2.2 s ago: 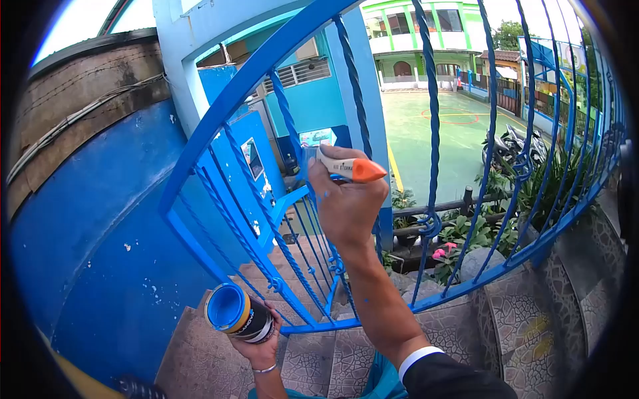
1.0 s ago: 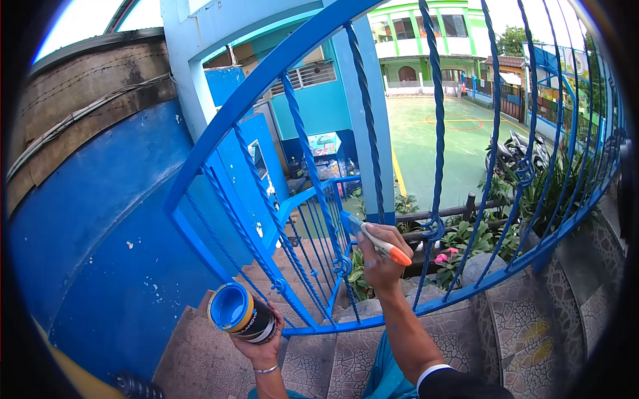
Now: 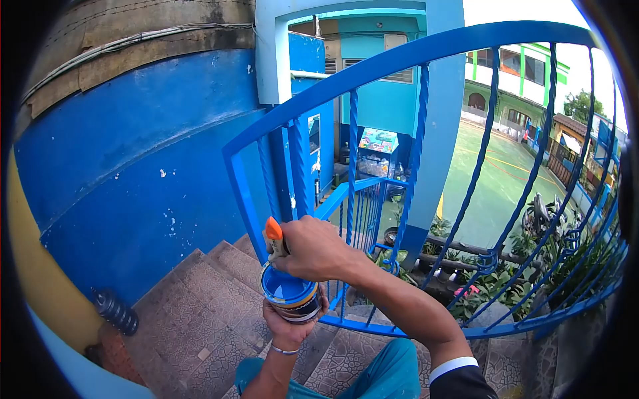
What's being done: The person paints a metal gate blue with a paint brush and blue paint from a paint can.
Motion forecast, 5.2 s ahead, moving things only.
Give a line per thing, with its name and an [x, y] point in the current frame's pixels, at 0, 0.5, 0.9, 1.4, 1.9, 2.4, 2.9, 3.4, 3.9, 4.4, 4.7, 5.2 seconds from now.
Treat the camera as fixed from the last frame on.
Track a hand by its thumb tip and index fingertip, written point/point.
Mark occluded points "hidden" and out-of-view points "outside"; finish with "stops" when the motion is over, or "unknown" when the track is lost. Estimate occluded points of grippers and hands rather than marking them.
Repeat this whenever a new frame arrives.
paint brush with orange-tipped handle: [277, 246] [309, 230] [346, 222] [499, 164] [489, 172] [474, 188] [469, 205] [485, 133] [490, 119] [493, 115] [492, 131] [480, 199]
right hand: [277, 261]/[282, 245] [298, 245]/[310, 236] [329, 238]/[343, 231] [484, 157]/[498, 144] [471, 160]/[477, 151] [461, 180]/[466, 172] [458, 197]/[468, 188] [473, 126]/[475, 125] [476, 109]/[483, 103] [474, 103]/[487, 91] [475, 117]/[487, 106] [460, 191]/[475, 178]

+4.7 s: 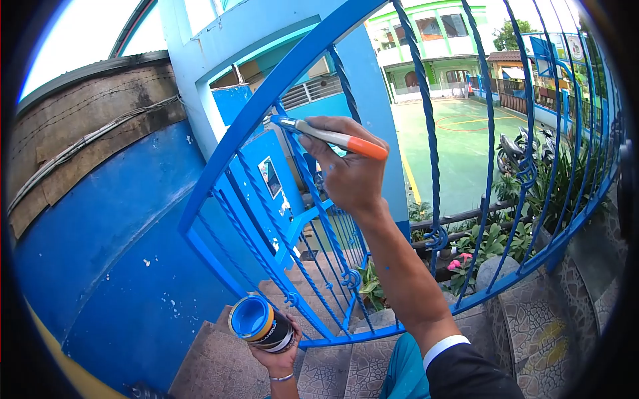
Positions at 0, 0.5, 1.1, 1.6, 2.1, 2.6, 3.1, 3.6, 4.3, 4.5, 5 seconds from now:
paint brush with orange-tipped handle: [327, 136] [354, 197] [375, 284] [388, 284] [392, 290] [387, 276] [373, 264] [384, 270] [394, 278] [376, 266] [375, 261]
open can of blue paint: [262, 325] [262, 325] [262, 326] [258, 328] [242, 330] [231, 339] [221, 354] [227, 358] stops
left hand: [248, 331]/[270, 313] [246, 331]/[272, 312] [248, 330]/[272, 311] [247, 330]/[271, 312] [234, 334]/[253, 315] [222, 344]/[243, 323] [216, 358]/[230, 338] [222, 364]/[237, 344] stops
right hand: [304, 134]/[308, 118] [330, 199]/[336, 183] [364, 287]/[366, 274] [371, 284]/[377, 273] [381, 294]/[383, 282] [375, 278]/[378, 267] [365, 265]/[369, 255] [368, 270]/[373, 261] [384, 278]/[389, 266] [368, 270]/[371, 259] [366, 263]/[370, 255]

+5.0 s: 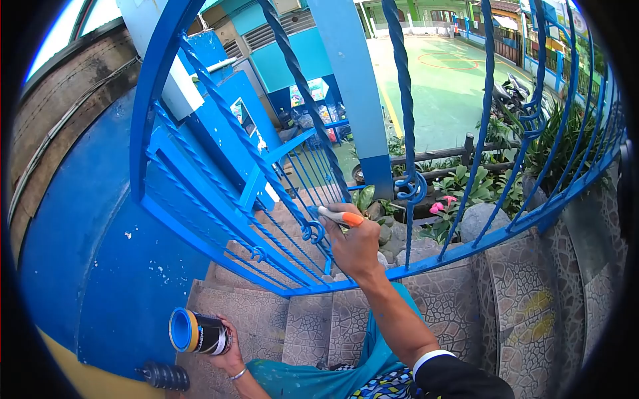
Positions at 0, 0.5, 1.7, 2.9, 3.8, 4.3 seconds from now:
paint brush with orange-tipped handle: [334, 215] [352, 226] [343, 259] [334, 226] [394, 279] [378, 229]
left hand: [194, 341]/[205, 316] [194, 341]/[205, 316] [196, 340]/[206, 315] [196, 339]/[206, 316] [197, 340]/[206, 315] [190, 354]/[196, 326]
right hand: [323, 219]/[328, 209] [338, 228]/[343, 217] [340, 265]/[335, 255] [323, 228]/[328, 217] [384, 280]/[386, 272] [366, 226]/[368, 217]

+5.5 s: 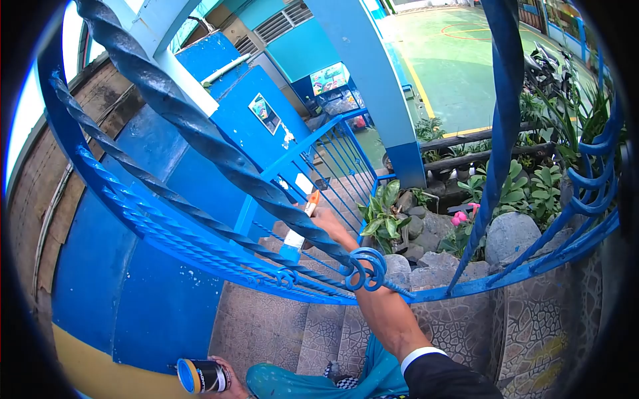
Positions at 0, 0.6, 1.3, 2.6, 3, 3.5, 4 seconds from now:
paint brush with orange-tipped handle: [300, 227] [296, 228] [312, 229] [309, 226] [297, 225] [320, 235] [329, 236]
right hand: [291, 221]/[296, 220] [285, 228]/[287, 219] [311, 227]/[311, 222] [302, 226]/[303, 220] [290, 229]/[293, 221] [314, 237]/[317, 226] [322, 240]/[324, 227]

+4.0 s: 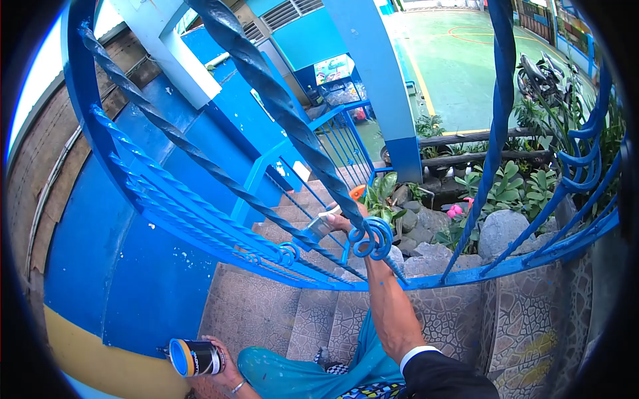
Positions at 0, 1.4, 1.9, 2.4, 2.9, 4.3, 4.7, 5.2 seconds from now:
paint brush with orange-tipped handle: [332, 214] [330, 216] [290, 210] [297, 217] [274, 197] [261, 198] [283, 211] [293, 217]
open can of blue paint: [197, 358] [198, 356] [197, 358] [198, 357] [191, 344] [205, 315] [214, 317] [219, 320]
left hand: [195, 362]/[201, 338] [196, 363]/[200, 339] [196, 364]/[198, 341] [196, 363]/[200, 340] [187, 351]/[190, 329] [200, 315]/[211, 295] [207, 315]/[219, 297] [214, 314]/[223, 298]
right hand: [325, 217]/[328, 205] [325, 219]/[329, 209] [290, 212]/[288, 204] [298, 213]/[293, 210] [269, 194]/[274, 184] [255, 194]/[260, 182] [275, 199]/[281, 188] [286, 207]/[292, 196]

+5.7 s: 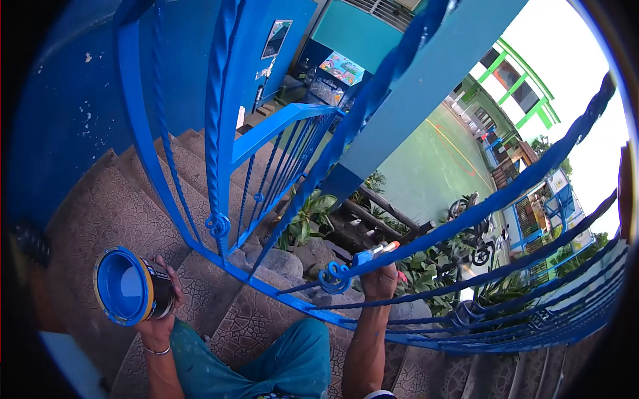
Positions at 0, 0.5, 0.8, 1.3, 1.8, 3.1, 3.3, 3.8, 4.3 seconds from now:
paint brush with orange-tipped handle: [371, 254] [369, 277] [378, 286] [385, 370] [329, 342] [369, 345] [327, 357] [310, 354] [334, 322]
open can of blue paint: [134, 288] [135, 285] [134, 287] [131, 286] [144, 280] [161, 281] [162, 279] [180, 265] [185, 265]
left hand: [126, 280]/[147, 256] [122, 286]/[150, 259] [123, 289]/[150, 259] [118, 290]/[145, 263] [124, 281]/[157, 255] [131, 282]/[169, 261] [133, 275]/[172, 260] [146, 259]/[177, 244] [152, 255]/[171, 245]
right hand: [386, 256]/[382, 244] [378, 275]/[382, 272] [373, 284]/[379, 280] [368, 371]/[386, 372] [314, 354]/[313, 349] [356, 342]/[363, 343] [318, 354]/[321, 355] [296, 351]/[300, 348] [323, 322]/[328, 312]

